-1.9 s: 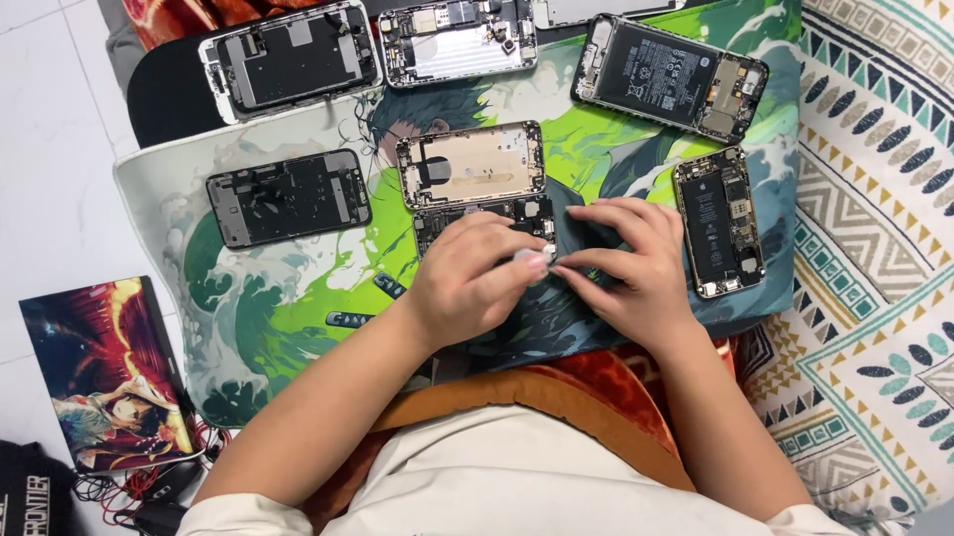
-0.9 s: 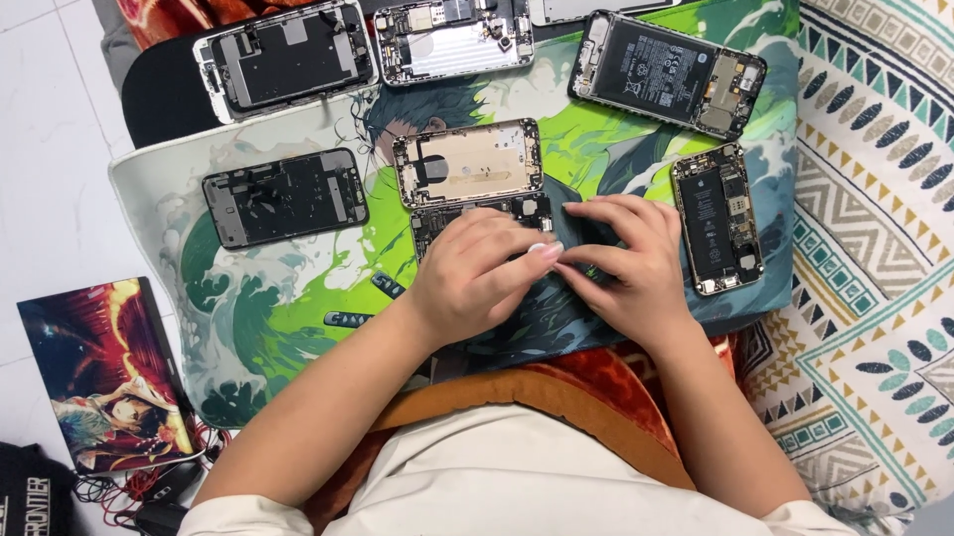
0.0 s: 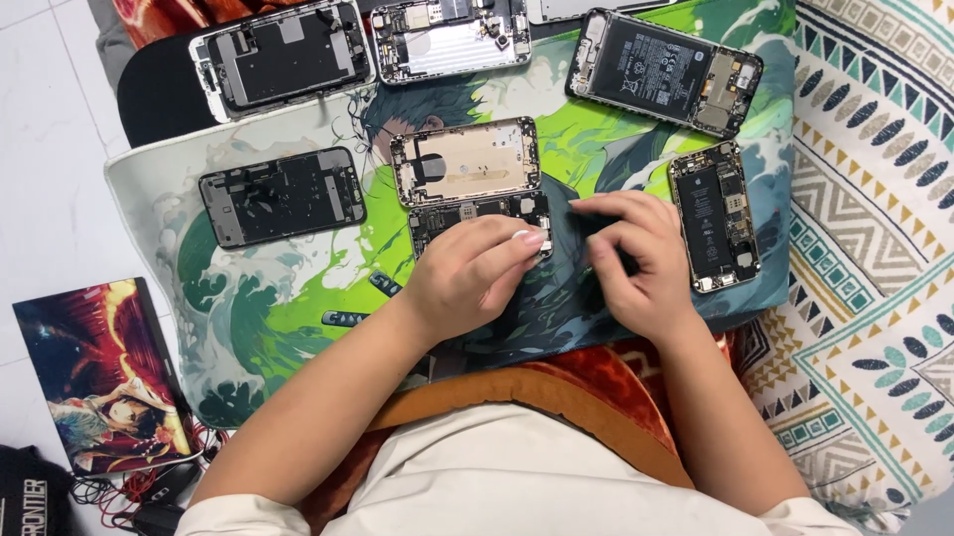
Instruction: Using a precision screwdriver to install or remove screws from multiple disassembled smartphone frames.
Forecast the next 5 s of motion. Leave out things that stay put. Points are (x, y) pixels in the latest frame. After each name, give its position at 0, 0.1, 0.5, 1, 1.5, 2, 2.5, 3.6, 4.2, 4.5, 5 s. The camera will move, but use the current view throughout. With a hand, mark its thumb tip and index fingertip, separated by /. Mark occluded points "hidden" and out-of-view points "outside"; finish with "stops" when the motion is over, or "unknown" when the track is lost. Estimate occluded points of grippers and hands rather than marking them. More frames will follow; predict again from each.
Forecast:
silver precision screwdriver: (525, 237) (525, 237) (525, 236) (529, 240) (537, 251) (544, 259) (525, 243) (533, 242) (549, 264) stops
left hand: (532, 252)/(547, 231) (534, 252)/(548, 233) (533, 251)/(546, 232) (537, 255)/(553, 235) (541, 266)/(569, 249) (538, 259)/(570, 259) (538, 252)/(538, 224) (544, 255)/(557, 236) (534, 271)/(579, 269) (530, 285)/(578, 286) (528, 276)/(581, 275)
right hand: (590, 231)/(589, 259) (598, 228)/(595, 264) (607, 240)/(611, 269) (565, 242)/(570, 246) (559, 249)/(561, 251) stops

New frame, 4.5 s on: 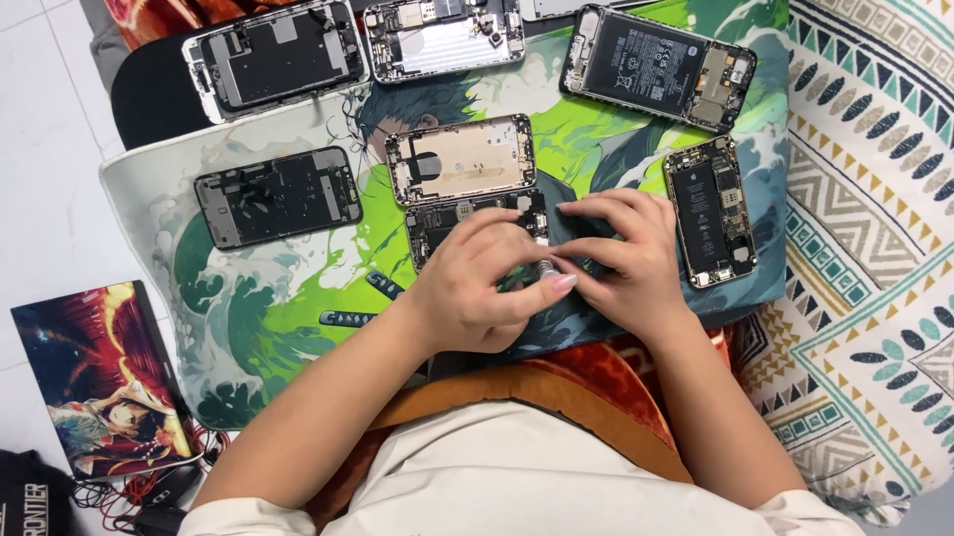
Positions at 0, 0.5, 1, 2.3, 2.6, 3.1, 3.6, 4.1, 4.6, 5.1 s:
silver precision screwdriver: (547, 270) (544, 263) (543, 255) (520, 238) (527, 240) (524, 244) (525, 244) (539, 274) (522, 240) (525, 244)
left hand: (527, 283)/(574, 284) (525, 275)/(577, 273) (539, 258)/(573, 257) (544, 255)/(535, 226) (545, 256)/(550, 233) (543, 251)/(540, 220) (544, 252)/(539, 219) (526, 286)/(561, 292) (532, 258)/(545, 234) (535, 259)/(552, 240)

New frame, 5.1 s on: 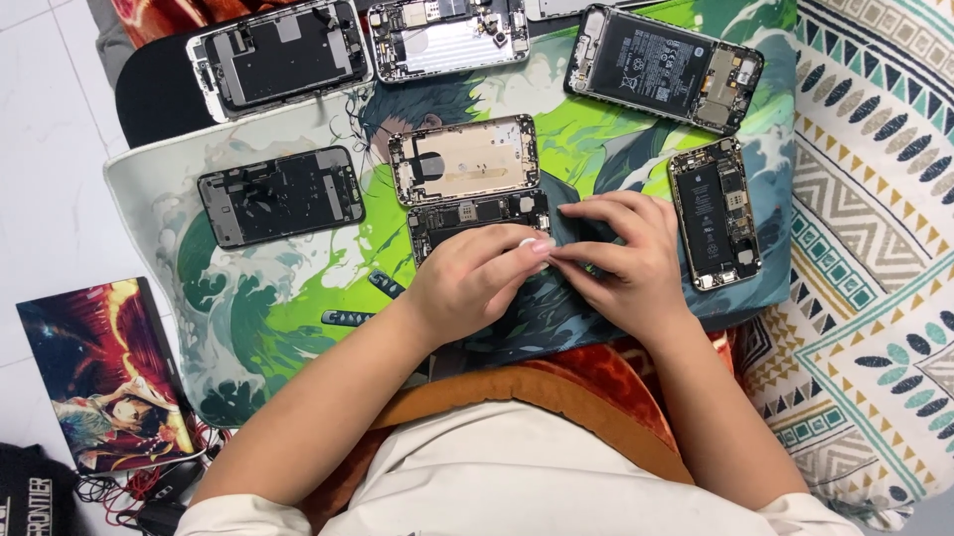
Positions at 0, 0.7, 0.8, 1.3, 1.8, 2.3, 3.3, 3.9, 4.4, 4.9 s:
silver precision screwdriver: (529, 243) (530, 244) (523, 238) (529, 238) (544, 236) (535, 231) (556, 275) (548, 262) (529, 243) (515, 223)
left hand: (539, 258)/(556, 239) (558, 253)/(556, 237) (556, 250)/(545, 232) (553, 252)/(557, 234) (561, 248)/(572, 233) (557, 250)/(561, 223) (544, 286)/(585, 299) (542, 266)/(583, 268) (547, 257)/(549, 239) (528, 232)/(514, 200)
right hand: (556, 248)/(554, 249) (556, 248)/(557, 250) (556, 246)/(558, 251) (556, 245)/(562, 253) (559, 242)/(566, 255) (556, 244)/(562, 252) (554, 249)/(560, 256) (558, 252)/(560, 254) (556, 249)/(556, 253) (572, 231)/(561, 235)

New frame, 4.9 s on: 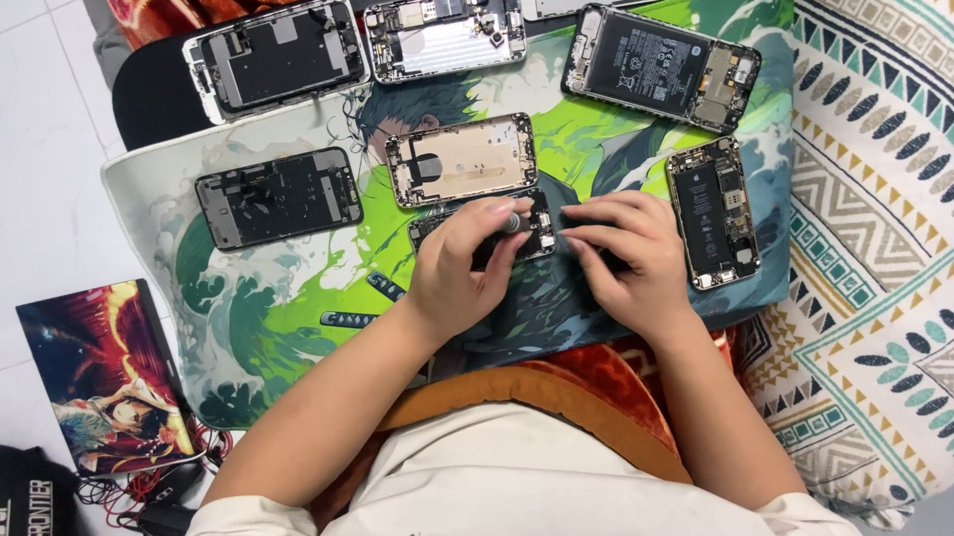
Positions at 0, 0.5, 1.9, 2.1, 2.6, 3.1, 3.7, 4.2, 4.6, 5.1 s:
silver precision screwdriver: (514, 223) (513, 219) (548, 237) (531, 230) (552, 253) (499, 216) (522, 216) (534, 225) stops
left hand: (527, 232)/(513, 200) (529, 227)/(517, 200) (545, 248)/(582, 241) (541, 244)/(550, 225) (557, 260)/(553, 248) (515, 223)/(487, 193) (529, 219)/(526, 196) (544, 225)/(547, 199) (542, 225)/(550, 200) (542, 259)/(598, 234)
right hand: (571, 231)/(561, 235) (562, 242)/(559, 244) (559, 250)/(565, 258) (557, 249)/(560, 254) (563, 243)/(562, 246) (633, 217)/(611, 258) (585, 225)/(587, 227) (571, 237)/(576, 239) (556, 247)/(563, 251) (565, 246)/(576, 263)

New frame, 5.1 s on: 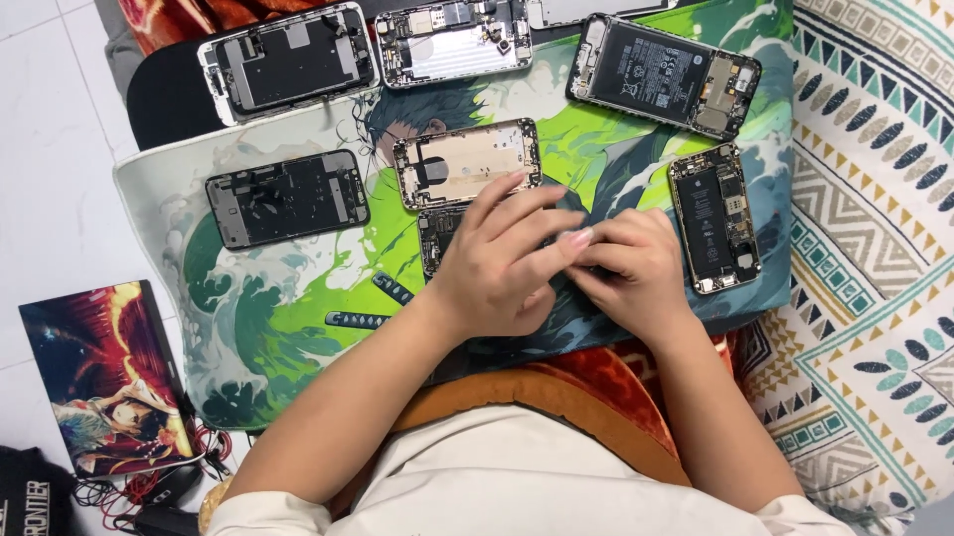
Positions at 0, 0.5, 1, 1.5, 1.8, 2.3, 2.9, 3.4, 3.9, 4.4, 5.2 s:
silver precision screwdriver: (541, 230) (544, 231) (524, 227) (538, 235) (547, 240) (561, 248) (548, 237) (573, 263) (610, 281) (621, 294) (543, 230)
left hand: (544, 261)/(599, 236) (550, 233)/(558, 215) (537, 236)/(514, 205) (558, 239)/(565, 211) (559, 238)/(568, 212) (542, 271)/(592, 251) (556, 243)/(575, 230) (579, 265)/(578, 250) (629, 295)/(598, 264) (634, 304)/(620, 288) (554, 238)/(560, 209)
right hand: (567, 249)/(578, 265) (566, 248)/(574, 254) (576, 236)/(573, 240) (582, 235)/(594, 245) (579, 245)/(578, 246) (569, 250)/(584, 263) (567, 250)/(578, 260) (572, 248)/(578, 256) (579, 256)/(586, 246) (569, 244)/(589, 254) (560, 254)/(571, 259)

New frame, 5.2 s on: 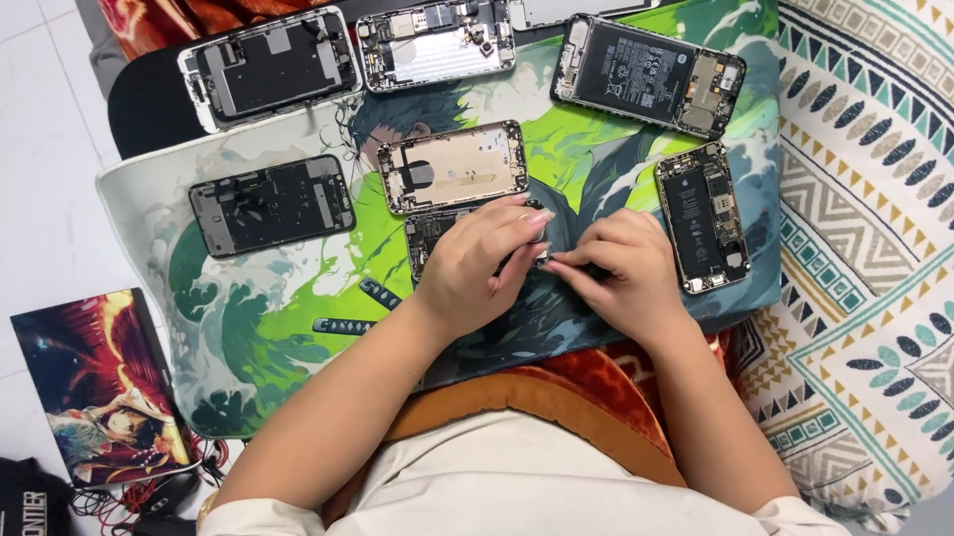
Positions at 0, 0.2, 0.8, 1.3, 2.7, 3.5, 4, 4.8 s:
silver precision screwdriver: (534, 232) (542, 240) (564, 262) (574, 250) (556, 242) (542, 231) (537, 227) (535, 224)
left hand: (545, 239)/(549, 211) (547, 239)/(552, 213) (550, 278)/(591, 271) (549, 264)/(606, 259) (569, 245)/(571, 217) (550, 238)/(560, 206) (546, 233)/(545, 200) (545, 231)/(533, 198)
right hand: (552, 256)/(563, 261) (575, 238)/(578, 266) (578, 246)/(581, 254) (613, 230)/(607, 263) (569, 239)/(571, 241) (579, 229)/(578, 230) (570, 237)/(567, 237) (569, 235)/(564, 235)

